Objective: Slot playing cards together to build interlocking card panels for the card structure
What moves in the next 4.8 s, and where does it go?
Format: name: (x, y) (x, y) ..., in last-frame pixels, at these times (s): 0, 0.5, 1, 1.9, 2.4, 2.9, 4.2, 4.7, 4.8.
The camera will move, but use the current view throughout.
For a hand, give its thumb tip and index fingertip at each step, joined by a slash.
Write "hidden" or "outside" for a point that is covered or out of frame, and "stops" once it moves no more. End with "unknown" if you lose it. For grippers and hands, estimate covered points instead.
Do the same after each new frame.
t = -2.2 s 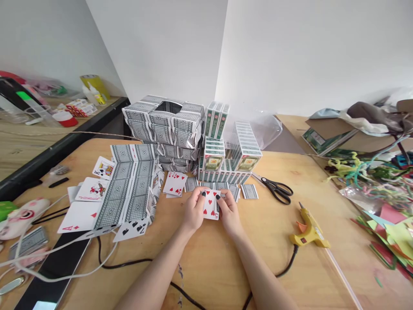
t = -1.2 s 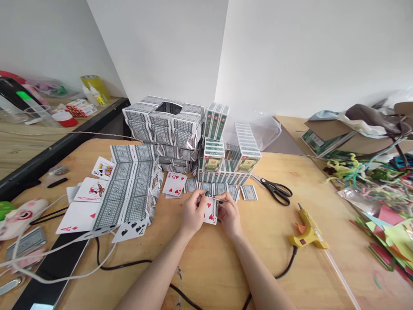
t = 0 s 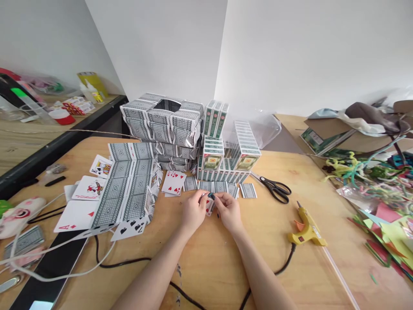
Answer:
red hearts playing card: (210, 206) (211, 205) (210, 202) (211, 204) (212, 198) (210, 198) (212, 200) (208, 207) (208, 210)
left hand: (207, 195)/(210, 195) (209, 198)/(212, 197) (205, 195)/(209, 195) (207, 197)/(211, 196) (210, 197)/(207, 200) (210, 195)/(206, 191) (204, 188)/(207, 191) (201, 191)/(202, 198) (202, 192)/(201, 201)
right hand: (215, 197)/(212, 198) (214, 199)/(210, 201) (213, 201)/(209, 197) (215, 199)/(214, 201) (220, 194)/(221, 197) (221, 194)/(219, 194) (219, 193)/(219, 197) (211, 199)/(212, 197) (211, 199)/(212, 199)

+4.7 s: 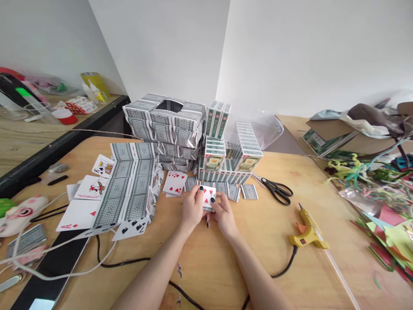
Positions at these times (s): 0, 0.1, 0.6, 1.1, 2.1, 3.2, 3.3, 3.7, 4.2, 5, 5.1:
second red hearts playing card: (208, 195) (209, 199) (212, 200) (212, 201) (207, 203) (207, 204) (205, 198) (206, 204) (205, 205) hidden hidden
left hand: (202, 192)/(204, 199) (203, 193)/(202, 201) (207, 194)/(210, 195) (207, 196)/(212, 195) unknown
right hand: (212, 199)/(213, 198) (212, 200)/(213, 199) (217, 199)/(216, 197) (217, 200)/(217, 198) (215, 200)/(214, 198) (214, 201)/(206, 205) (213, 201)/(205, 204) (212, 201)/(204, 203) (210, 203)/(203, 204) stops

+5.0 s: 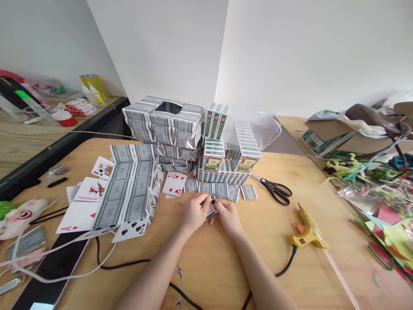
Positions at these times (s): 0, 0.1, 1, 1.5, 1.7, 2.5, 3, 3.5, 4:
red hearts playing card: (210, 212) (210, 212) (209, 212) (208, 209) (208, 207) (211, 200) (212, 196) (212, 200) (210, 199)
left hand: (211, 198)/(212, 204) (211, 197)/(211, 204) (210, 196)/(212, 201) (207, 194)/(211, 198) (206, 193)/(210, 195) (209, 193)/(210, 190) (205, 194)/(207, 187) (206, 196)/(214, 189) (204, 193)/(210, 189)
right hand: (212, 201)/(206, 207) (212, 202)/(205, 207) (212, 202)/(205, 205) (211, 207)/(202, 202) (210, 208)/(202, 203) (218, 195)/(213, 197) (216, 195)/(216, 197) (214, 199)/(211, 197) (217, 197)/(209, 199)

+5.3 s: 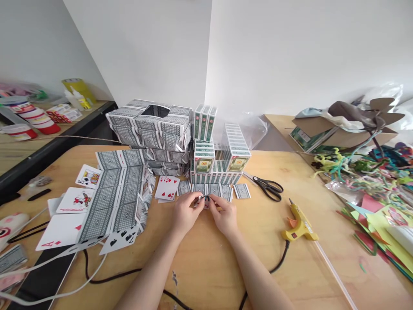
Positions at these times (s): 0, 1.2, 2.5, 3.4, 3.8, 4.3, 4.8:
left hand: (202, 201)/(203, 198) (203, 202)/(205, 197) (196, 195)/(198, 196) (200, 200)/(204, 197) (194, 195)/(196, 192) (200, 199)/(201, 193) (198, 197)/(199, 195)

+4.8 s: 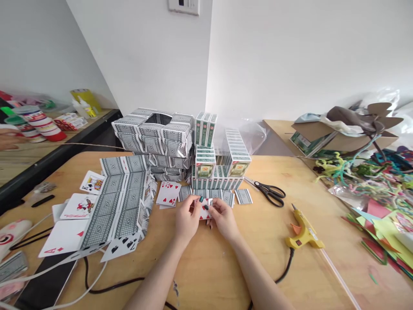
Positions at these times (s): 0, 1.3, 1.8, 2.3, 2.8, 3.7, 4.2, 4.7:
red hearts playing card: (205, 209) (207, 209) (207, 207) (207, 206) (206, 209) (195, 190) (210, 205) (208, 205)
second red hearts playing card: hidden hidden hidden hidden (209, 215) (210, 206) stops
left hand: (199, 202)/(200, 200) (204, 206)/(204, 207) (201, 208)/(205, 200) (199, 205)/(203, 197) (200, 204)/(204, 200) (187, 198)/(187, 196) (211, 217)/(210, 215) (203, 215)/(205, 218)
right hand: (208, 206)/(206, 205) (214, 208)/(208, 203) (215, 206)/(210, 200) (212, 203)/(210, 201) (214, 200)/(208, 206) (214, 200)/(207, 199) (215, 198)/(213, 193) (212, 200)/(210, 195)

